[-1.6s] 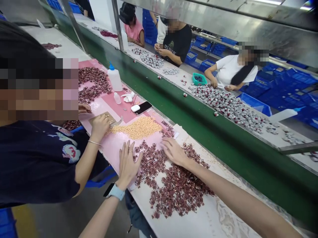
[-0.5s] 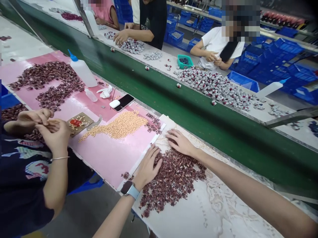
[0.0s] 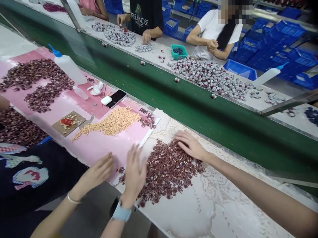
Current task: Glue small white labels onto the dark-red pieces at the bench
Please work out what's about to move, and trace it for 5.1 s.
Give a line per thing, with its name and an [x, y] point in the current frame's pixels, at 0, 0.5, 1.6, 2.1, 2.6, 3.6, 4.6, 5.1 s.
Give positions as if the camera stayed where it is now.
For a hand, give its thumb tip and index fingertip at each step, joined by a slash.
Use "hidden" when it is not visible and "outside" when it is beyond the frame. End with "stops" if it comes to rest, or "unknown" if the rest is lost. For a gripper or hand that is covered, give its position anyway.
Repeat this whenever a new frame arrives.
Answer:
bunch of dark-red pieces: [166, 169] [172, 163] [178, 159] [203, 171] outside hidden hidden hidden
bunch of dark-red pieces: hidden hidden [159, 175] [159, 175] [159, 175] [159, 175] [159, 175] [167, 185]
left hand: [148, 161]/[146, 148] [167, 172]/[160, 157] [191, 157]/[187, 150] [229, 176]/[222, 167] outside unknown
right hand: [178, 144]/[173, 139] [198, 156]/[195, 146] [196, 156]/[190, 151] [239, 178]/[229, 170] outside unknown

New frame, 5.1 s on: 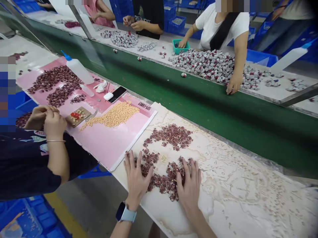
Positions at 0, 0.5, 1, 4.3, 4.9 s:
bunch of dark-red pieces: [161, 176] [166, 172] [167, 167] hidden hidden
left hand: [150, 166]/[141, 152] [163, 175]/[155, 159] [165, 169]/[168, 160] [177, 162]/[164, 149] [164, 141]/[152, 131]
right hand: [179, 174]/[183, 161] [175, 174]/[180, 161] [174, 167]/[171, 159] [247, 221]/[236, 215] [176, 133]/[177, 125]

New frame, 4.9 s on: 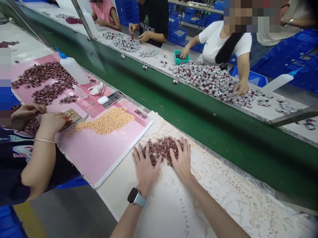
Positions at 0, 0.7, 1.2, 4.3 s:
bunch of dark-red pieces: [162, 149] [157, 148] [152, 155] hidden
left hand: [160, 155]/[147, 143] [153, 148]/[153, 142] [151, 150]/[152, 145] [169, 175]/[160, 158]
right hand: [172, 148]/[175, 139] [158, 146]/[156, 142] [156, 146]/[152, 142] outside

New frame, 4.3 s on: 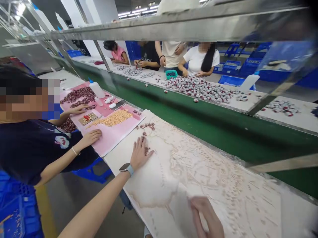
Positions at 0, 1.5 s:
small bunch of dark-red pieces: [146, 129] [131, 140]
left hand: [153, 150]/[147, 138] [130, 134]/[132, 136]
right hand: [186, 195]/[181, 191] [136, 129]/[136, 127]

